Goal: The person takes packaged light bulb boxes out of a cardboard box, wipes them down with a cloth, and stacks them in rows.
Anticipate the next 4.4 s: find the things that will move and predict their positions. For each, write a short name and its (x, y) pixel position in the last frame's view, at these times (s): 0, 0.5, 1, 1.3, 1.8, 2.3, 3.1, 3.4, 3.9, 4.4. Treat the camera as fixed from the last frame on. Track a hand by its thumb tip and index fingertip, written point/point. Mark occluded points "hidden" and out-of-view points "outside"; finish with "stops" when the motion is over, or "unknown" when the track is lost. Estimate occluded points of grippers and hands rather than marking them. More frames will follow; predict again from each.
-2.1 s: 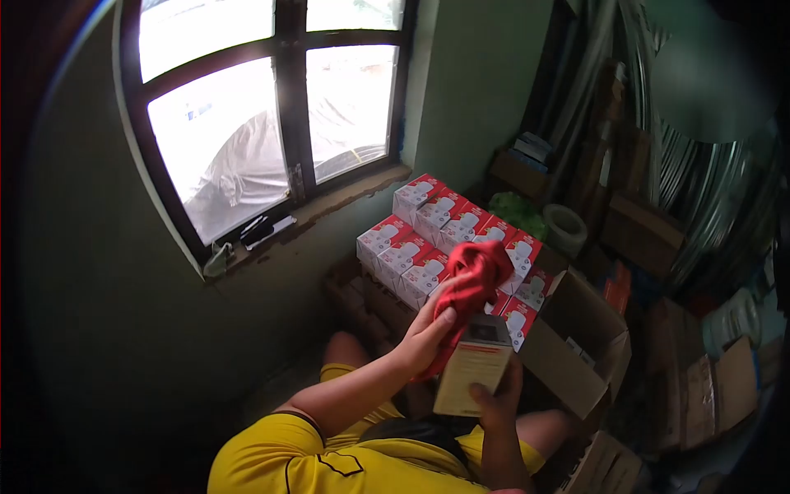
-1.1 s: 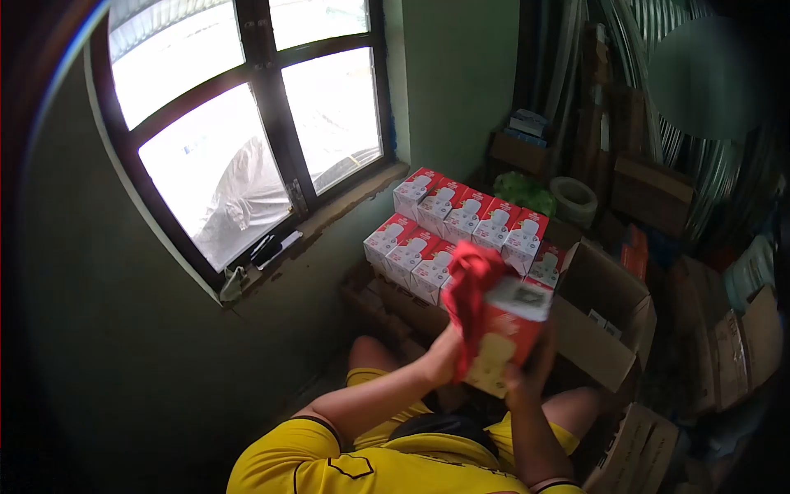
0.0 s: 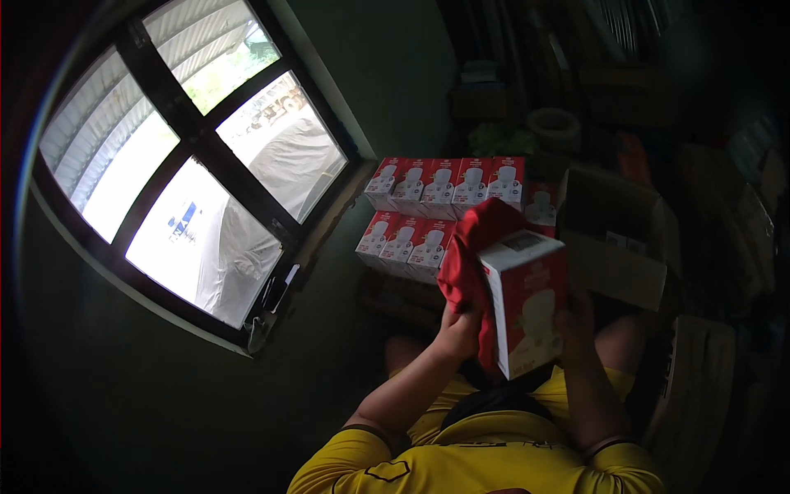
red cloth: (472, 266) (453, 278) (442, 282) (457, 282) (451, 286) (429, 334) (338, 341) (347, 325) (349, 300) (364, 270)
red and white light bulb box: (525, 303) (519, 283) (514, 293) (521, 302) (517, 305) (578, 205) (541, 189) (542, 187) (538, 182) (538, 182)
left hand: (474, 301)/(475, 273) (478, 311)/(479, 279) (465, 322)/(469, 290) (460, 311)/(471, 292) (455, 323)/(473, 307) (422, 332)/(412, 315) (318, 342)/(296, 333) (324, 322)/(308, 314) (331, 304)/(313, 288) (354, 273)/(343, 265)
right hand: (556, 318)/(549, 257) (521, 331)/(558, 254) (525, 347)/(541, 268) (542, 314)/(543, 272) (515, 352)/(553, 271) (598, 191)/(586, 188) (554, 171)/(543, 175) (553, 173)/(542, 176) (607, 229)/(615, 227) (615, 224)/(620, 220)

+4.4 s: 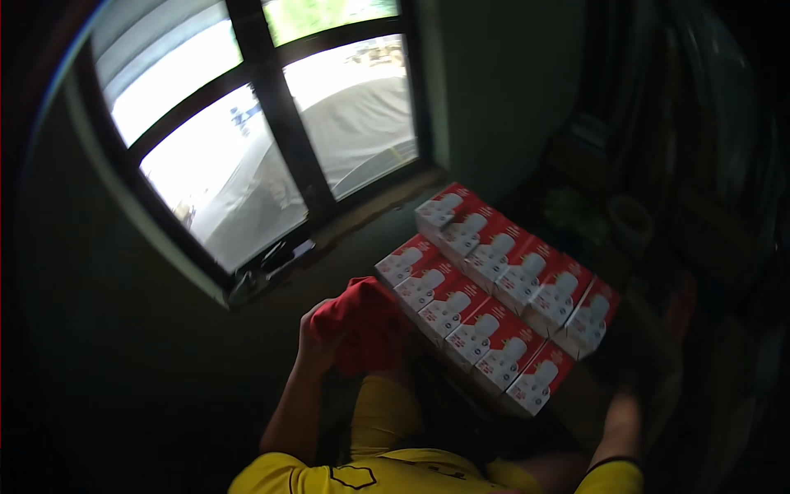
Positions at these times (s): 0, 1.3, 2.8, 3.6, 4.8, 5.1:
red cloth: (364, 324) (464, 439) (393, 473) (441, 449) (461, 441) (389, 408)
red and white light bulb box: hidden (522, 447) (465, 483) (531, 437) (534, 446) (445, 459)
left hand: (352, 324)/(346, 305) (474, 476)/(491, 408) (380, 471)/(404, 442) (433, 466)/(448, 427) (451, 450)/(476, 415) (383, 378)/(351, 326)
right hand: (631, 364)/(637, 363) (527, 483)/(615, 433) (435, 493)/(488, 452) (481, 457)/(535, 415) (487, 463)/(524, 436) (429, 490)/(475, 447)

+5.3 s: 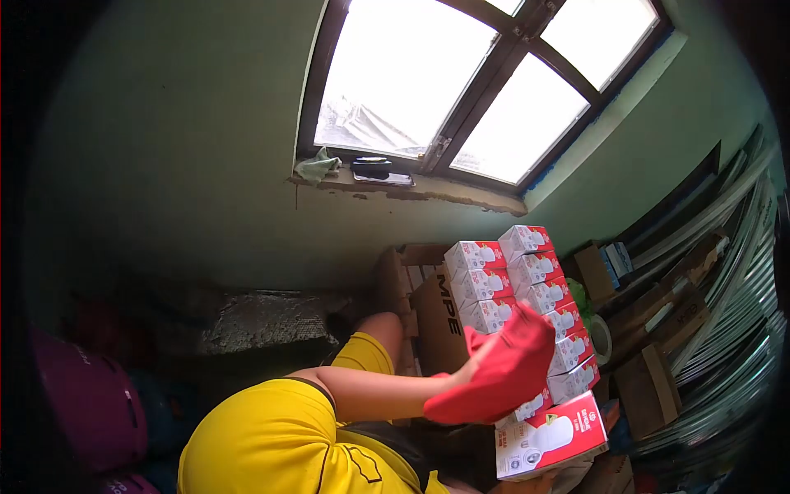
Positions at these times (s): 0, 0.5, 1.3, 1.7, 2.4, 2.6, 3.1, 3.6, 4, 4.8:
red cloth: (506, 368) (504, 365) (501, 363) (478, 371) (478, 388) (504, 371) (437, 419) (455, 346) (456, 268) (442, 281)
red and white light bulb box: (549, 436) (499, 422) (542, 415) (477, 416) (505, 398) (483, 398) (468, 383) (512, 348) (484, 246) (487, 240)
left hand: (510, 370)/(522, 323) (519, 375)/(544, 330) (519, 402)/(555, 365) (501, 366)/(523, 346) (477, 415)/(499, 369) (517, 375)/(535, 342) (449, 407)/(467, 373) (457, 340)/(465, 320) (470, 272)/(473, 215) (486, 260)/(478, 229)
right hand: (514, 459)/(550, 433) (465, 436)/(529, 422) (525, 442)/(546, 416) (490, 446)/(497, 402) (529, 435)/(563, 396) (529, 440)/(537, 377) (530, 399)/(546, 387) (544, 372)/(562, 358) (506, 261)/(520, 264) (565, 403)/(561, 394)

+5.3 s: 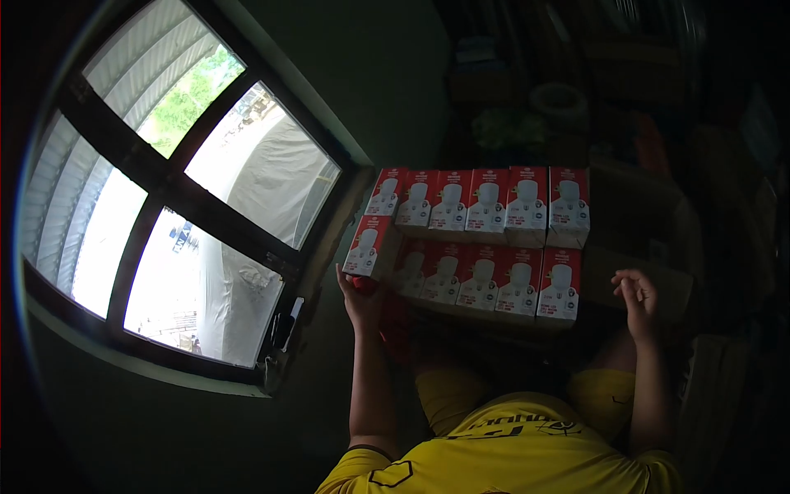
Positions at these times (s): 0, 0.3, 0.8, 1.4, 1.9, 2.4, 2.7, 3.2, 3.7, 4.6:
red cloth: (390, 324) (378, 331) (317, 387) (298, 378) (309, 369) (300, 352) (294, 316) (446, 354) (466, 342) (456, 365)
red and white light bulb box: hidden hidden hidden hidden (661, 222) (667, 172) (582, 268) (562, 316) (506, 372) (516, 361)
left hand: (386, 282)/(338, 267) (380, 309)/(322, 290) (310, 362)/(280, 345) (277, 359)/(266, 371) (293, 354)/(273, 357) (286, 326)/(252, 317) (227, 277)/(203, 248) (434, 344)/(406, 313) (499, 395)/(439, 329) (460, 408)/(456, 365)
right hand: (626, 280)/(618, 276) (667, 257)/(667, 251) (651, 242)/(658, 232) (638, 239)/(649, 230) (655, 219)/(676, 202) (706, 156)/(707, 135) (631, 216)/(577, 210) (530, 276)/(511, 245) (505, 345)/(512, 274) (487, 397)/(531, 312)

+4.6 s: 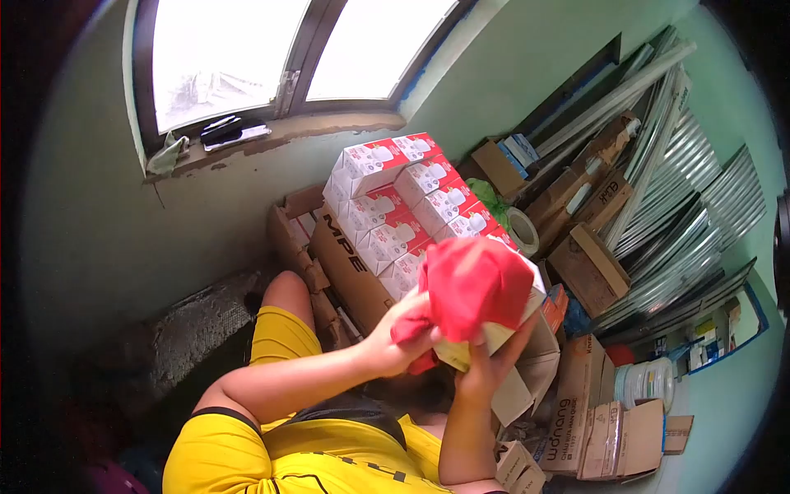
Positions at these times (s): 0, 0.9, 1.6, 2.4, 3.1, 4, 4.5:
red cloth: (469, 290) (422, 282) (418, 312) (453, 328) (460, 336) (463, 337) (439, 326)
red and white light bulb box: (500, 321) (452, 352) (520, 335) (476, 340) (503, 330) (508, 333) (484, 336)
left hand: (442, 330)/(454, 292) (452, 295)/(469, 281) (422, 327)/(453, 319) (446, 378)/(492, 285) (466, 344)/(474, 295) (464, 355)/(471, 303) (452, 360)/(461, 304)
right hand: (469, 334)/(520, 298) (434, 387)/(493, 339) (522, 360)/(559, 323) (460, 367)/(505, 324) (478, 352)/(517, 322) (485, 363)/(511, 337) (475, 367)/(510, 329)

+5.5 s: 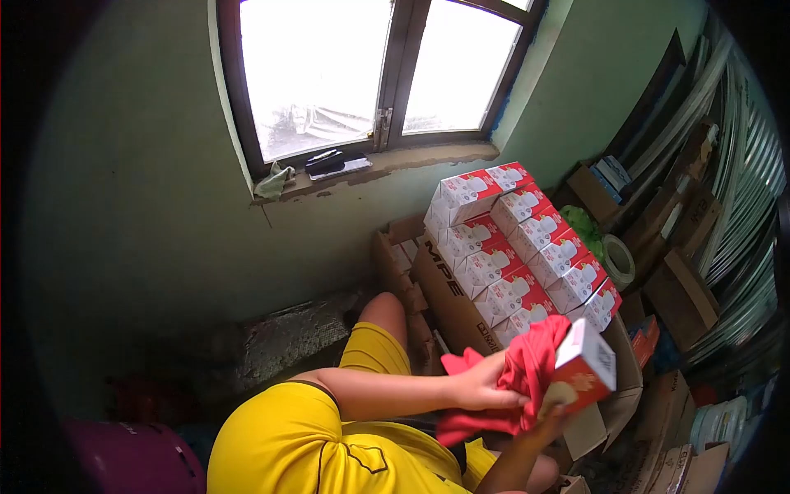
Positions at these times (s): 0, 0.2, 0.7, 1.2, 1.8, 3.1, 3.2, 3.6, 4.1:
red cloth: (518, 377) (517, 353) (513, 367) (508, 340) (522, 364) (500, 366) (503, 384) (499, 366) (534, 346)
red and white light bulb box: (576, 370) (544, 379) (567, 389) (557, 385) (559, 377) (552, 380) (559, 374) (558, 385) (571, 375)
left hand: (526, 406)/(542, 345) (519, 377)/(536, 335) (516, 370)/(526, 343) (513, 329)/(540, 343) (530, 401)/(550, 344) (531, 378)/(541, 362) (530, 385)/(540, 368) (527, 381)/(540, 363) (530, 377)/(547, 369)
right hand: (558, 411)/(579, 376) (528, 412)/(563, 378) (548, 415)/(570, 389) (529, 419)/(566, 391) (530, 408)/(576, 377) (538, 409)/(566, 373) (543, 399)/(573, 368) (550, 416)/(565, 380) (560, 403)/(593, 380)

